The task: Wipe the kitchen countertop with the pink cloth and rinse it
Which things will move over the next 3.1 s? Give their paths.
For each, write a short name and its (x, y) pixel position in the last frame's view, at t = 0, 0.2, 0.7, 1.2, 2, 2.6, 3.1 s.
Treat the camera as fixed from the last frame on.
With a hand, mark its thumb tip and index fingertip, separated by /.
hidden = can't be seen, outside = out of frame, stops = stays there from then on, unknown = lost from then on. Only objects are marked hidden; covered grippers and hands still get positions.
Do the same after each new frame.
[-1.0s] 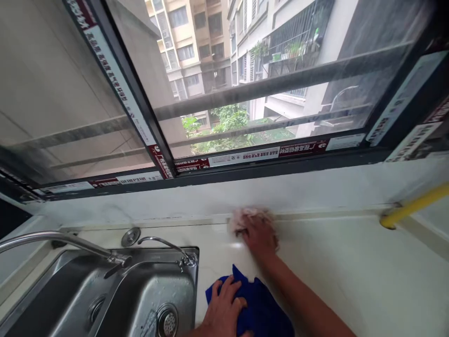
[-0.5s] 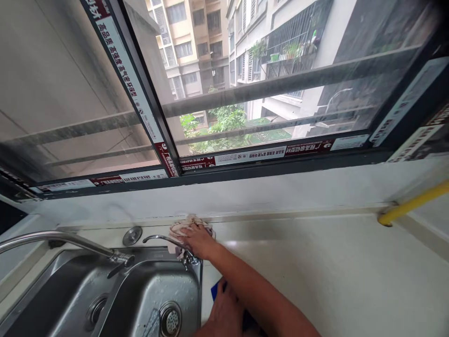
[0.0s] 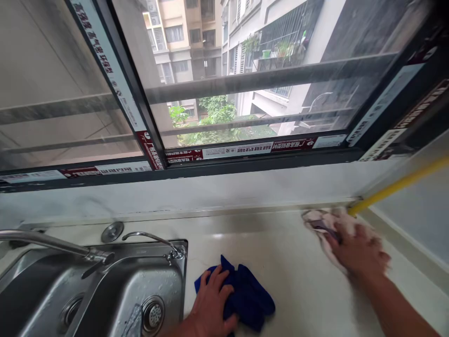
pink cloth: (344, 236) (365, 239) (262, 240) (378, 243) outside (292, 268) outside
left hand: (234, 318)/(233, 293) (228, 315)/(233, 293) (230, 303)/(232, 289) (228, 296)/(229, 283) (231, 296)/(230, 281) (230, 294)/(230, 280) (232, 300)/(237, 276)
right hand: (328, 232)/(337, 226) (339, 227)/(358, 226) (258, 251)/(256, 239) (374, 248)/(376, 240) outside (303, 296)/(307, 281) outside

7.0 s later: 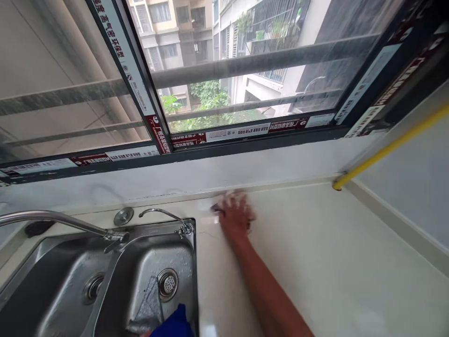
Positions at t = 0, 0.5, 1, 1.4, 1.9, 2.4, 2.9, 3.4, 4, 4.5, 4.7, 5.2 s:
pink cloth: (234, 208) (250, 326) outside (379, 303) (357, 300) (355, 300) (350, 309) outside (292, 280) outside outside (243, 280)
blue cloth: hidden (205, 265) (268, 215) (250, 217) stops
right hand: (229, 268)/(230, 247) outside/(235, 335) outside (340, 272)/(344, 258) (330, 286)/(320, 267) (332, 280)/(321, 264) (328, 286)/(318, 275) outside (266, 271)/(274, 253) outside outside (223, 272)/(226, 253)

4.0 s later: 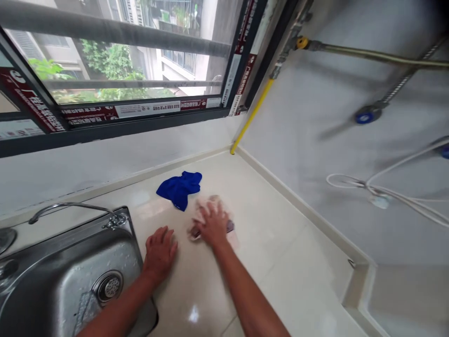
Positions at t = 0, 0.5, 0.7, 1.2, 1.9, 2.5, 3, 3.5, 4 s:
pink cloth: (213, 221) (304, 272) (302, 266) (182, 239) (270, 291) outside (219, 316) outside outside
left hand: (174, 243)/(173, 233) (173, 244)/(173, 234) (172, 245)/(172, 234) outside/(116, 328) outside outside outside unknown
right hand: (197, 224)/(200, 209) (295, 266)/(295, 250) (290, 252)/(300, 244) (164, 243)/(164, 226) (257, 284)/(260, 265) outside (210, 331)/(213, 295) outside outside

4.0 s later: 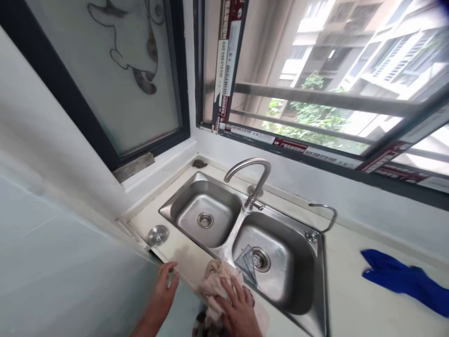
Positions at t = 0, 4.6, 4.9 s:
pink cloth: (228, 291) (141, 232) (154, 235)
round metal drain cover: (158, 235) (164, 251) (163, 252)
left hand: (176, 274)/(176, 265) (160, 246)/(164, 252) (160, 249)/(163, 257)
right hand: (227, 318)/(214, 299) (132, 234)/(126, 235) (147, 250)/(145, 250)

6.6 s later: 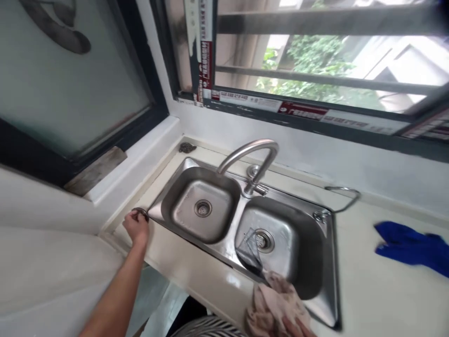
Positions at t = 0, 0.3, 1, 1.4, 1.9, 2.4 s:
pink cloth: hidden hidden (371, 281) (369, 314) (242, 292) (202, 275)
left hand: (141, 216)/(137, 214) (145, 213)/(142, 214) (179, 227)/(176, 223) (231, 269)/(232, 257) (224, 274)/(227, 257) (216, 293)/(207, 260)

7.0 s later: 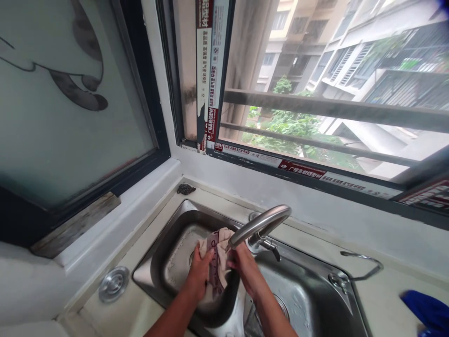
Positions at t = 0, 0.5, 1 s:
right hand: (233, 243)/(227, 242) (223, 236)/(219, 227) (217, 243)/(215, 250)

